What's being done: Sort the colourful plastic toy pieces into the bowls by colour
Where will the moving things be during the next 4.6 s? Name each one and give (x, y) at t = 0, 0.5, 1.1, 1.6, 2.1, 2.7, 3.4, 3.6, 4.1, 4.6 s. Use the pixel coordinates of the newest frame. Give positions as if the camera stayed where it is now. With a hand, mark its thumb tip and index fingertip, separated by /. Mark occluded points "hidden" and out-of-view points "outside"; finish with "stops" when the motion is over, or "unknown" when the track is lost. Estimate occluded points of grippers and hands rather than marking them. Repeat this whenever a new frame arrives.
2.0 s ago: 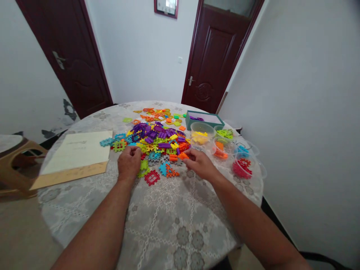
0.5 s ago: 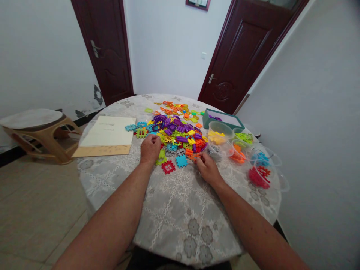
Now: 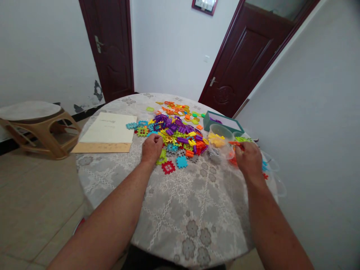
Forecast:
small orange block: (190, 154) (190, 154) (195, 158) (242, 151) hidden hidden hidden hidden hidden hidden
lime green square pieces: (163, 157) (163, 157) (163, 157) (163, 157) (164, 156) (166, 155) (192, 155) (192, 156) (194, 159) (195, 160)
right hand: (237, 147)/(237, 146) (215, 152)/(211, 148) (195, 160)/(192, 157) (247, 153)/(243, 149) (210, 159)/(204, 156) (200, 164)/(195, 160) (200, 164)/(197, 163) (201, 161)/(200, 164) (198, 162)/(197, 162) (199, 166)/(196, 161)

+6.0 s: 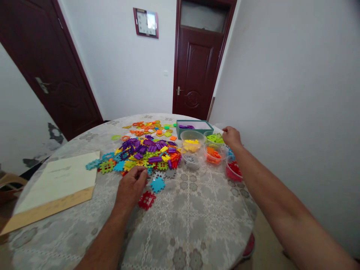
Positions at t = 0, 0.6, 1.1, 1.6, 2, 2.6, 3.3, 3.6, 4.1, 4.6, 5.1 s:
blue square piece: (157, 184) (157, 184) (157, 184) (175, 181) (176, 181) (173, 183) (217, 146) (236, 141) hidden hidden hidden
red square frame piece: (147, 200) (147, 200) (160, 192) (164, 185) (162, 183) (162, 180) (164, 181) (166, 181) (167, 184) (180, 188) (242, 161)
left hand: (147, 171)/(147, 173) (148, 205)/(145, 188) (161, 202)/(158, 187) (165, 193)/(167, 177) (165, 189)/(165, 173) (163, 180)/(162, 180) (165, 181)/(163, 179) (166, 181)/(164, 181) (167, 182)/(166, 182) (169, 187)/(169, 190) (162, 182)/(164, 182)
right hand: (225, 135)/(222, 132) (178, 184)/(171, 180) (177, 185)/(172, 180) (181, 181)/(176, 173) (181, 179)/(180, 175) (178, 182)/(176, 177) (217, 150)/(213, 145) (239, 142)/(235, 139) (212, 164)/(206, 162) (187, 187)/(181, 180) (244, 162)/(242, 157)

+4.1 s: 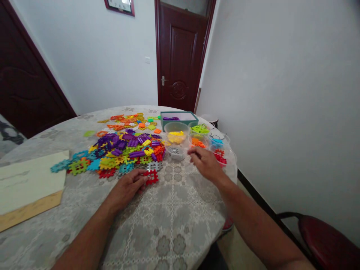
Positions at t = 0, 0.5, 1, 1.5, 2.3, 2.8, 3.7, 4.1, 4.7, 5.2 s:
red square frame piece: (151, 177) (164, 180) (224, 149) hidden hidden hidden hidden hidden hidden hidden
grey square pieces: (154, 167) (154, 167) (154, 167) (154, 167) (155, 183) (153, 178) (151, 174) (149, 176) (142, 175) (150, 175)
left hand: (151, 176)/(151, 175) (153, 180)/(154, 183) (145, 176)/(148, 176) (142, 176)/(146, 174) (143, 186)/(150, 174) (148, 189)/(152, 172) (142, 176)/(142, 169) (141, 177)/(147, 167) (143, 172)/(141, 170) (151, 181)/(150, 171)
right hand: (196, 154)/(191, 152) (171, 179)/(166, 172) (227, 150)/(225, 145) (165, 174)/(159, 166) (157, 189)/(152, 179) (157, 181)/(153, 175) (154, 177)/(154, 171) (153, 178)/(153, 171) (158, 170)/(157, 164) (154, 174)/(155, 165)

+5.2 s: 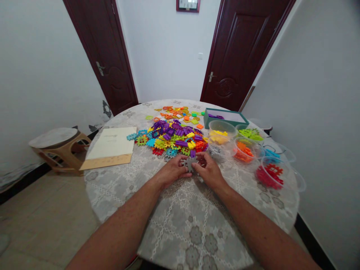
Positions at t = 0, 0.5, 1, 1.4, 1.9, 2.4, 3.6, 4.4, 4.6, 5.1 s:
grey square pieces: (190, 164) (215, 149) (228, 142) hidden hidden hidden hidden hidden hidden hidden
teal lattice gear: (171, 152) (171, 152) (171, 152) (179, 157) (183, 171) (180, 163) stops
purple ridged block: hidden (193, 155) (193, 155) (193, 155) (195, 164) (195, 165) (189, 175) (195, 171) (198, 170) (222, 110)
translucent purple gear: hidden hidden hidden hidden hidden hidden hidden (200, 177) (209, 169) (225, 109)
left hand: (192, 170)/(190, 160) (176, 155)/(175, 147) (174, 161)/(173, 151) (177, 166)/(177, 161) (183, 175)/(183, 168) (177, 164)/(181, 156) (182, 160)/(182, 157) (177, 152)/(179, 149) stops
right hand: (194, 164)/(195, 156) (211, 152)/(213, 144) (229, 147)/(233, 136) (208, 158)/(202, 151) (195, 166)/(192, 160) (201, 163)/(201, 155) unknown

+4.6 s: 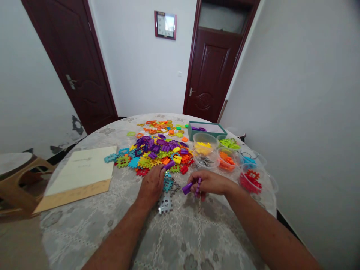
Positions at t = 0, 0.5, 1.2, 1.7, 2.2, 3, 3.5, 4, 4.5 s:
purple ridged block: (187, 188) (204, 124) hidden hidden hidden hidden hidden hidden hidden
translucent purple gear: (198, 186) (206, 123) (191, 145) (179, 174) (190, 164) (179, 177) (201, 125) hidden hidden
purple ridged block: (169, 166) (170, 167) (171, 166) (172, 173) (167, 172) (176, 178) (201, 127) hidden hidden
left hand: (164, 171)/(167, 167) (166, 172)/(169, 169) (167, 172)/(171, 170) (169, 169)/(172, 178) (172, 173)/(172, 174) (169, 179)/(173, 167) (163, 174)/(166, 170) (160, 174)/(164, 171) (164, 193)/(172, 184)
right hand: (194, 190)/(190, 189) (200, 117)/(201, 118) (194, 146)/(194, 143) (178, 167)/(175, 164) (191, 163)/(187, 162) (176, 180)/(175, 175) (205, 130)/(209, 121) (176, 184)/(172, 177) (177, 195)/(175, 187)

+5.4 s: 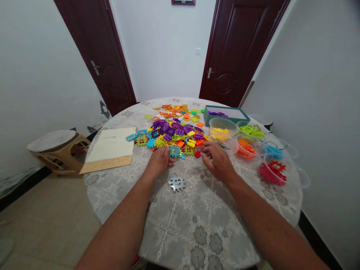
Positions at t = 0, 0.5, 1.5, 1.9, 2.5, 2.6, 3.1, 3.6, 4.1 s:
teal lattice gear: (175, 152) (176, 154) (177, 155) (177, 155) (178, 156) (179, 156) (186, 156) (189, 158) (246, 138)
silver lattice square: (177, 182) (177, 182) (177, 182) (196, 163) (228, 138) (226, 139) hidden hidden hidden
dark grey gear: (200, 151) (220, 142) hidden hidden hidden hidden hidden hidden hidden
left hand: (172, 149)/(171, 156) (170, 150)/(174, 150) (174, 151)/(175, 151) (174, 151)/(175, 151) (175, 152)/(176, 152) (176, 151)/(178, 152) (184, 157)/(184, 152) (189, 160)/(187, 151) (178, 150)/(176, 149)
right hand: (204, 155)/(202, 154) (225, 144)/(219, 139) (176, 194)/(175, 177) (193, 170)/(192, 154) (226, 141)/(229, 131) (227, 142)/(228, 131) (202, 156)/(197, 150) (192, 168)/(192, 151) (249, 145)/(254, 134)

